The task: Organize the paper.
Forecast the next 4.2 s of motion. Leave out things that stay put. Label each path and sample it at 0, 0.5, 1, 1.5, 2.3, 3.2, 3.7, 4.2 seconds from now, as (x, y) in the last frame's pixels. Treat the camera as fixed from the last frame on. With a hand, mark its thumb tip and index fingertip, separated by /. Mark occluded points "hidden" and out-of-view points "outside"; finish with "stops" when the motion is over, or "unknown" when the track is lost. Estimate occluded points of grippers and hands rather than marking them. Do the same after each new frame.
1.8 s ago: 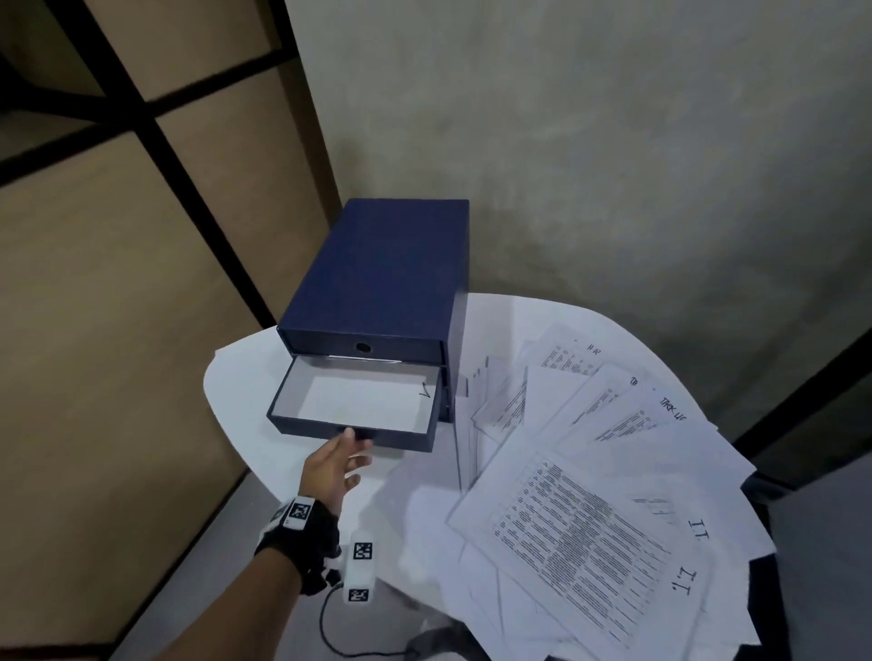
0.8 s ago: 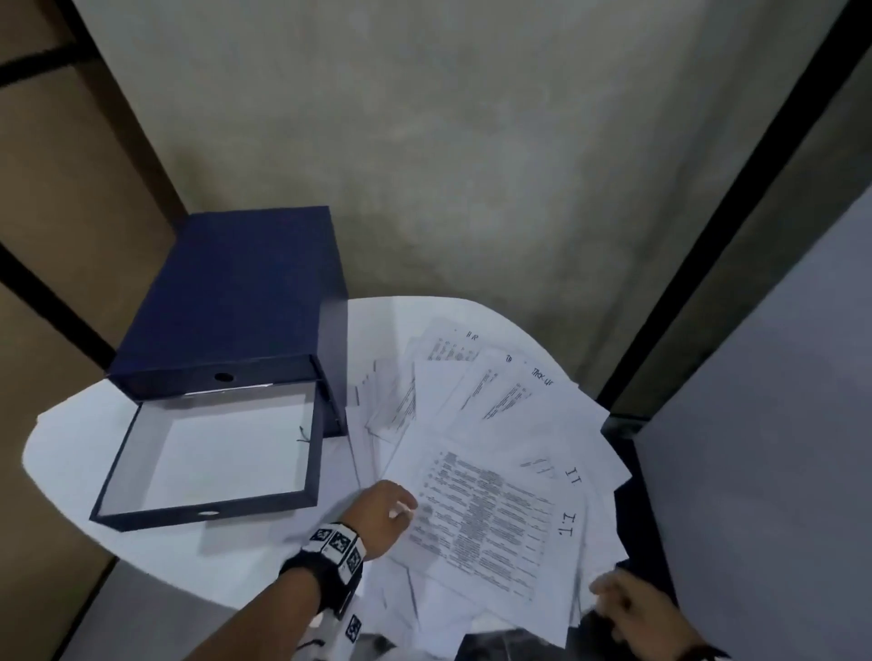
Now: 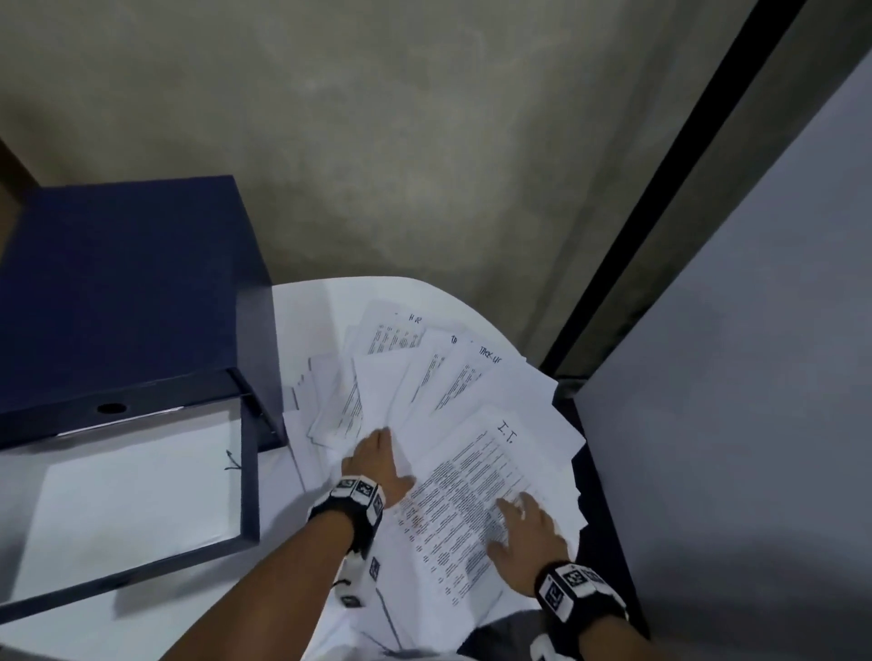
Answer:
stack of printed paper sheets: (452, 488) (454, 485) (435, 478) (444, 498) (460, 370) (485, 492) (479, 503) (475, 501)
left hand: (414, 472)/(385, 426) (430, 469)/(393, 439) (380, 467)/(368, 442) (413, 493)/(387, 451) (400, 422)/(381, 384) (375, 474)/(365, 464) (373, 495)/(347, 468) (386, 470)/(344, 457)
right hand: (490, 541)/(500, 497) (484, 526)/(498, 483) (522, 512)/(538, 484) (488, 511)/(510, 475) (512, 432)/(517, 449) (535, 501)/(528, 488) (531, 504)/(528, 490) (530, 507)/(524, 490)

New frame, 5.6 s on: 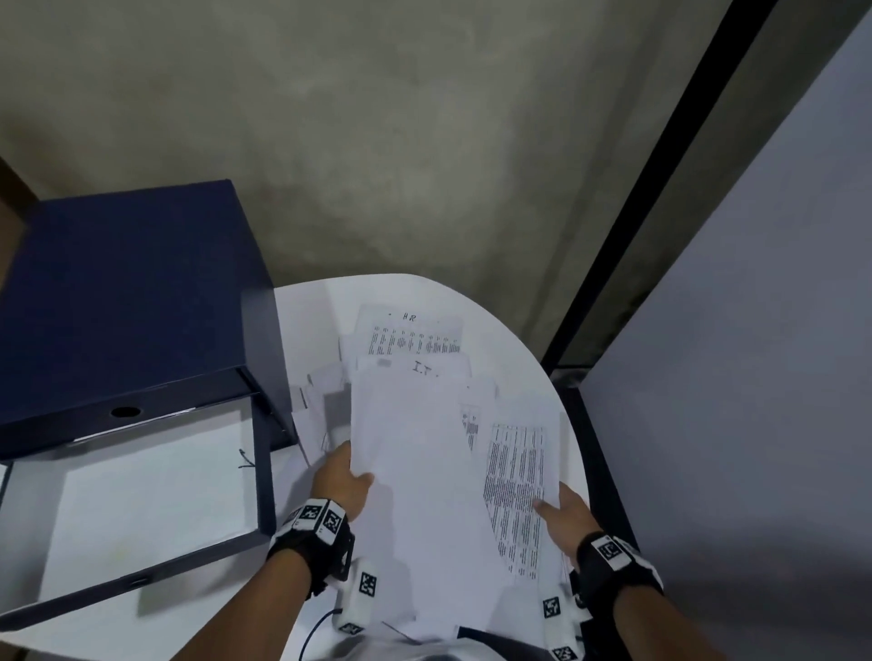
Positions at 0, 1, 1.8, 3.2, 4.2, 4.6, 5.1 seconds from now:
stack of printed paper sheets: (470, 504) (510, 518) (497, 506) (487, 514) (486, 499) (476, 467) (493, 484)
left hand: (368, 475)/(365, 450) (363, 432)/(340, 413) (370, 444)/(362, 408) (397, 450)/(389, 457) (337, 352)/(339, 336) (409, 469)/(397, 427) (371, 470)/(351, 472)
right hand: (537, 498)/(540, 479) (565, 528)/(568, 506) (549, 519)/(547, 501) (541, 527)/(541, 506) (538, 503)/(541, 489) (547, 463)/(550, 480) (533, 504)/(560, 484)

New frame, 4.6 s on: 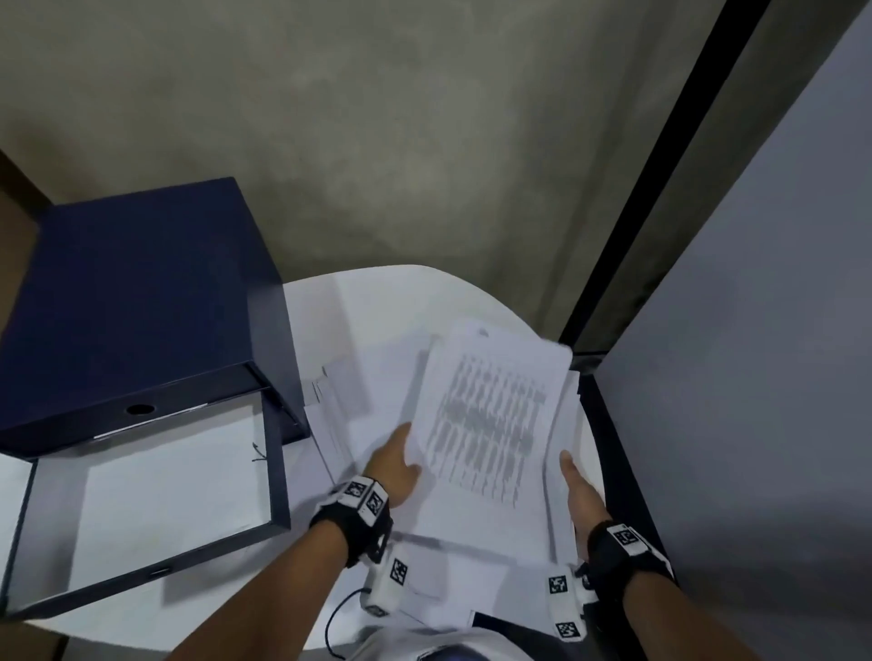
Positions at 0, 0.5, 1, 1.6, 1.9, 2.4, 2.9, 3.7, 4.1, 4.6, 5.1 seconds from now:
stack of printed paper sheets: (488, 457) (506, 472) (505, 478) (492, 478) (504, 491) (519, 488) (512, 489) (527, 492) (546, 487) (527, 486) (517, 493)
left hand: (420, 460)/(407, 418) (383, 461)/(364, 463) (361, 379)/(358, 369) (426, 453)/(417, 422) (380, 467)/(367, 448) (382, 472)/(353, 461) (436, 398)/(448, 363) (436, 467)/(428, 463) (386, 484)/(326, 473) (373, 484)/(320, 489) (396, 467)/(358, 471)
right hand: (559, 451)/(564, 468) (546, 492)/(574, 472) (549, 497)/(570, 471) (552, 463)/(557, 473) (562, 503)/(567, 483) (575, 506)/(581, 484) (561, 503)/(567, 484) (577, 505)/(582, 480) (594, 501)/(599, 482) (577, 503)/(583, 480) (568, 510)/(572, 486)

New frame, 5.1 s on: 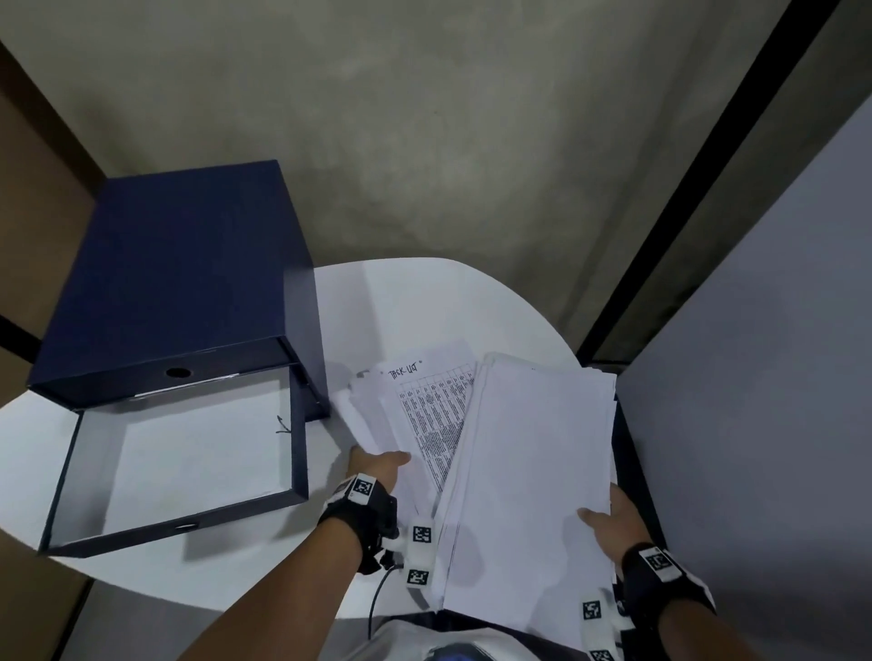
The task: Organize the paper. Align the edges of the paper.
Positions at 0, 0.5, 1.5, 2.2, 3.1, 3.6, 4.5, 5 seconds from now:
stack of printed paper sheets: (529, 491) (512, 487) (505, 476) (501, 474) (490, 457) (487, 478) (503, 477) (516, 330)
left hand: (411, 452)/(374, 453) (402, 417)/(393, 415) (428, 458)/(416, 451) (421, 437)/(415, 435) (437, 419)/(406, 394) (402, 450)/(409, 426) (445, 445)/(426, 445) (443, 355)/(427, 359)
right hand: (580, 512)/(585, 489) (571, 517)/(573, 495) (592, 527)/(594, 501) (588, 522)/(591, 499) (578, 500)/(576, 485) (579, 495)/(571, 473) (552, 489)/(575, 453) (558, 392)/(565, 366)

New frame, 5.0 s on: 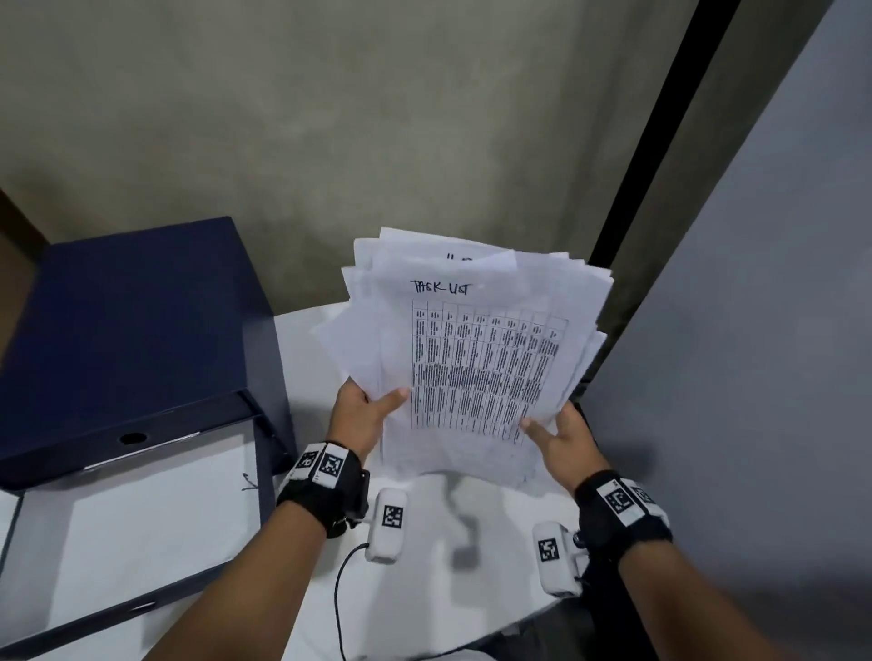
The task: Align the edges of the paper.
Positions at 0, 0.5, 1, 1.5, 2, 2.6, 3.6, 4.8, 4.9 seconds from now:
stack of printed paper sheets: (474, 361) (468, 387) (467, 396) (463, 396) (459, 393) (457, 397) (452, 398) stops
left hand: (407, 392)/(392, 397) (406, 415)/(390, 388) (407, 417)/(387, 385) (401, 414)/(381, 376) (398, 393)/(384, 371) (402, 404)/(375, 362) (388, 362)/(364, 328) (402, 403)/(386, 368) (403, 401)/(388, 373)
right hand: (520, 416)/(524, 391) (509, 428)/(513, 410) (510, 429)/(513, 405) (510, 426)/(517, 394) (514, 412)/(518, 384) (504, 416)/(531, 370) (492, 414)/(533, 364) (509, 419)/(523, 370) (505, 405)/(517, 369)

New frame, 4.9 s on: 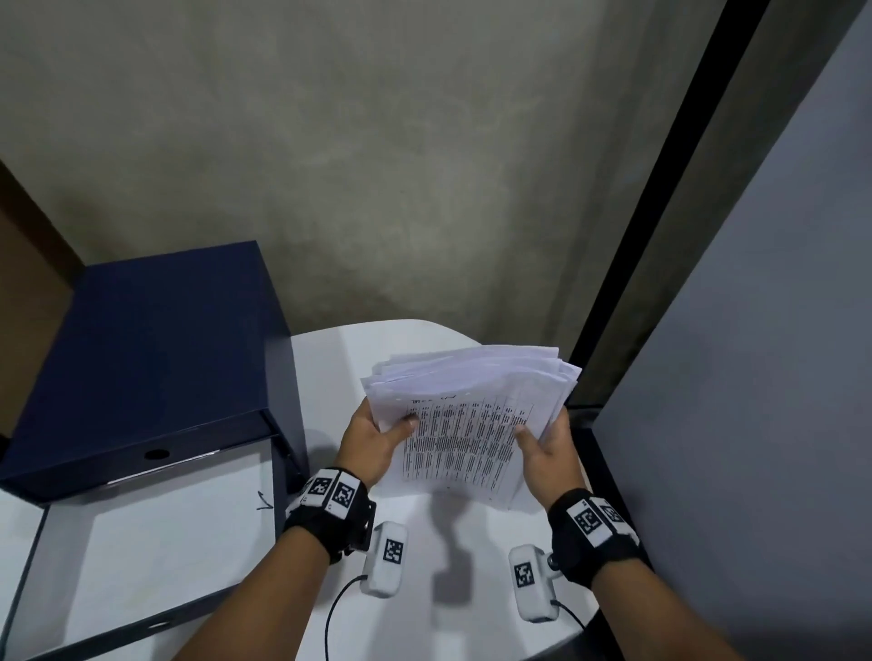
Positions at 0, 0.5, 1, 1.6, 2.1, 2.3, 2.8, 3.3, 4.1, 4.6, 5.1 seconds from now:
stack of printed paper sheets: (466, 427) (467, 423) (487, 442) (474, 441) (474, 446) (473, 447) stops
left hand: (419, 423)/(404, 396) (427, 390)/(429, 347) (396, 418)/(394, 385) (396, 443)/(388, 436) (376, 462)/(374, 425) (376, 461)/(374, 422) (391, 437)/(376, 413) (381, 405)/(379, 409) (371, 409)/(378, 403) (393, 431)/(377, 397) (385, 432)/(384, 422)
right hand: (519, 430)/(532, 394) (519, 395)/(498, 374) (582, 406)/(641, 370) (550, 462)/(555, 437) (569, 481)/(571, 436) (576, 481)/(577, 437) (557, 444)/(578, 427) (581, 414)/(571, 427) (593, 439)/(575, 423) (585, 428)/(570, 423) (568, 461)/(570, 440)

